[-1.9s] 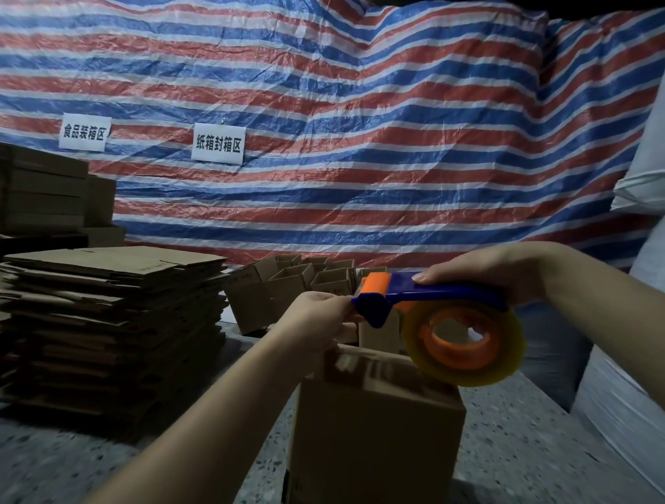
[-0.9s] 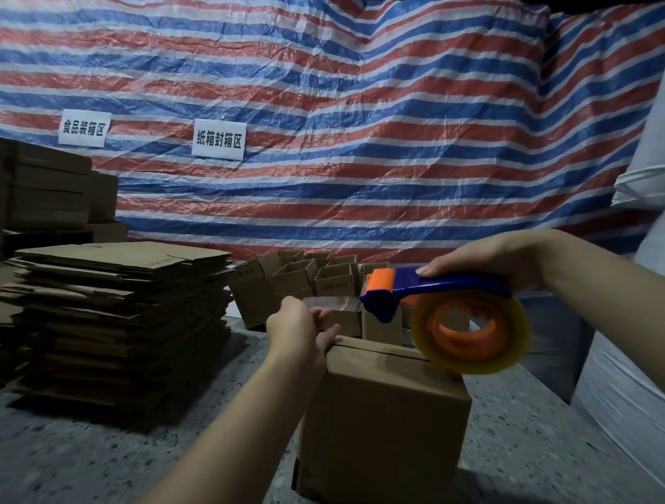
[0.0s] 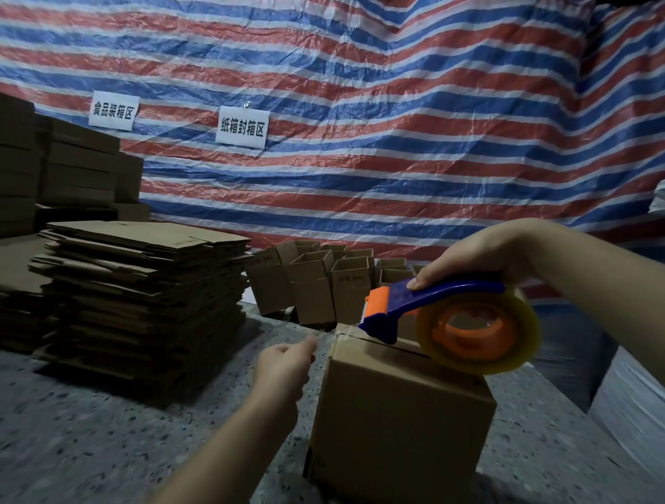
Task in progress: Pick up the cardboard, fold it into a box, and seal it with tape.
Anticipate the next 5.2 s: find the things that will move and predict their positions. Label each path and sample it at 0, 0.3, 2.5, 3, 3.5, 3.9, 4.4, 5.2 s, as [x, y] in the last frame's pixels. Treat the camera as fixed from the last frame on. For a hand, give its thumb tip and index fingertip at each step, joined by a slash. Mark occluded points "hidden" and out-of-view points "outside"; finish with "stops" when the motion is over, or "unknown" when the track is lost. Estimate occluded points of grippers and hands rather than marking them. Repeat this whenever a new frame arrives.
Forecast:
blue and orange tape dispenser: [457, 317] [457, 320] hidden [537, 350] [593, 361] [605, 378] [661, 388] [588, 439]
left hand: [313, 337]/[315, 354] [320, 337]/[318, 361] [381, 351]/[366, 321] [454, 398]/[416, 327] [459, 410]/[417, 333] [494, 422]/[453, 331] [505, 432]/[484, 348] [507, 434]/[484, 355]

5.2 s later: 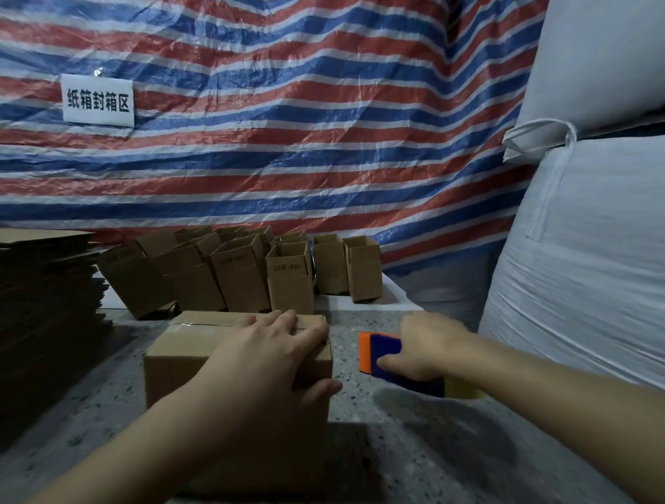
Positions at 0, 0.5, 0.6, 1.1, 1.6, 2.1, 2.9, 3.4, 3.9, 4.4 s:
blue and orange tape dispenser: [410, 369] [390, 376] [389, 373] [387, 382] stops
small brown cardboard box: [241, 400] [241, 400] [242, 400] [243, 402] [243, 401] [249, 399] [260, 340] [264, 360] [297, 276] [341, 260]
left hand: [339, 385]/[333, 313] [340, 382]/[340, 319] [341, 383]/[339, 319] [330, 380]/[337, 315] [342, 367]/[328, 275] [189, 291]/[192, 348] [204, 323]/[196, 307] [215, 378]/[204, 323] [292, 287]/[238, 245] [352, 279]/[320, 246]
right hand: [375, 359]/[411, 355] [359, 381]/[390, 391] [355, 370]/[393, 389] [331, 323]/[314, 318] [361, 318]/[342, 330] [330, 298]/[311, 369] [298, 363]/[331, 301] [305, 374]/[337, 329] [323, 261]/[357, 247] [338, 260]/[349, 253]

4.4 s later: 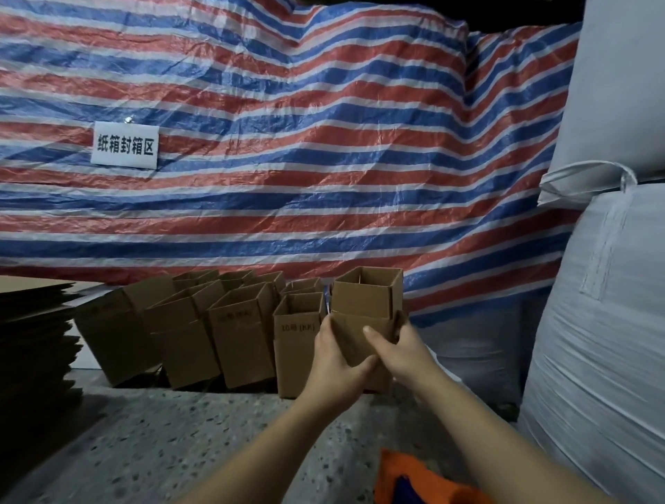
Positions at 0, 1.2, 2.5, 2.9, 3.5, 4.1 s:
small brown cardboard box: [366, 324] [348, 334] [295, 382] stops
small brown cardboard box: [26, 285] [26, 285] [26, 285] [26, 285] [26, 285] outside
left hand: [382, 354]/[340, 306] [337, 358]/[334, 363] outside outside outside outside
right hand: [362, 325]/[375, 314] [354, 341]/[362, 343] outside outside outside outside

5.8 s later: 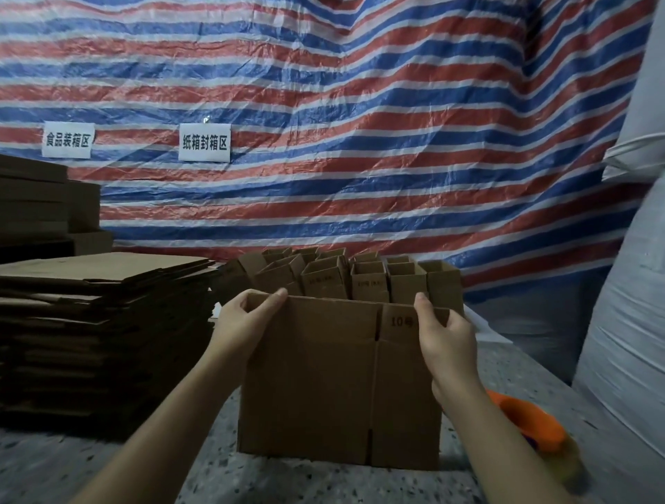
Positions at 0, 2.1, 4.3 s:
small brown cardboard box: [341, 379] [363, 389] [365, 397]
left hand: [285, 285]/[283, 298] [302, 307]/[311, 292] [286, 296]/[333, 334]
right hand: [419, 292]/[408, 314] [415, 310]/[391, 312] [411, 342]/[403, 332]

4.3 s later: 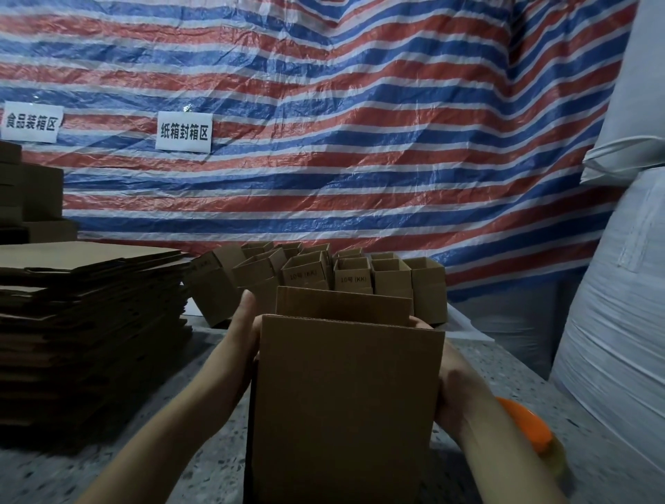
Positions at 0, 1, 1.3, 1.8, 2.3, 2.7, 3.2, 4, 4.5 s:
blue and orange tape dispenser: [528, 434] [528, 434] [528, 434] [528, 434] [528, 434] [528, 434] [528, 434] [474, 415] [489, 323]
small brown cardboard box: [345, 400] [340, 408] [341, 407] [340, 413] [341, 409] [341, 414] [336, 425] [340, 419] [338, 417]
left hand: [261, 288]/[313, 329] [299, 339]/[298, 318] [300, 342]/[279, 289] [299, 340]/[294, 320] [301, 330]/[301, 322] [386, 392]/[367, 330] [377, 389]/[368, 328] [382, 391]/[372, 331] [382, 391]/[372, 332]
right hand: [395, 338]/[387, 328] [388, 336]/[376, 340] [381, 343]/[388, 317] [388, 343]/[378, 330] [387, 343]/[378, 344] [387, 343]/[377, 343] [364, 357]/[354, 325] [449, 423]/[476, 431] [475, 306]/[475, 332]

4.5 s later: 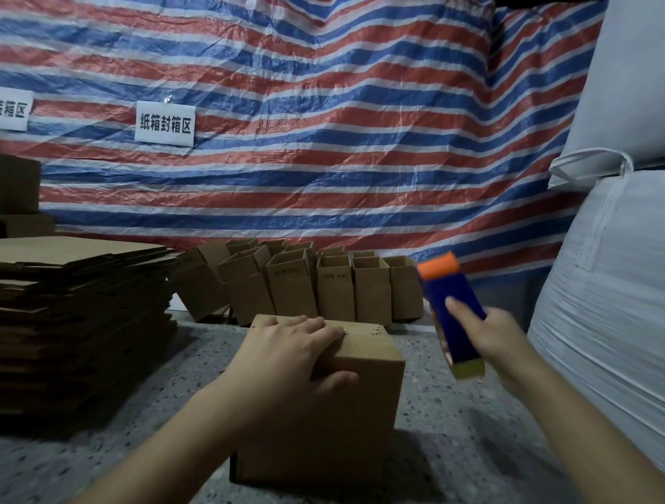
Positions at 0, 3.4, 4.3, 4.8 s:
blue and orange tape dispenser: [453, 314] [368, 271] [335, 280] [334, 284]
small brown cardboard box: [317, 400] [319, 387] stops
left hand: [357, 376]/[350, 324] [245, 283]/[263, 290] [246, 307]/[241, 331] [252, 319]/[247, 354]
right hand: [445, 301]/[444, 324] [361, 241]/[367, 260] [307, 263]/[330, 275] [304, 266]/[329, 276]

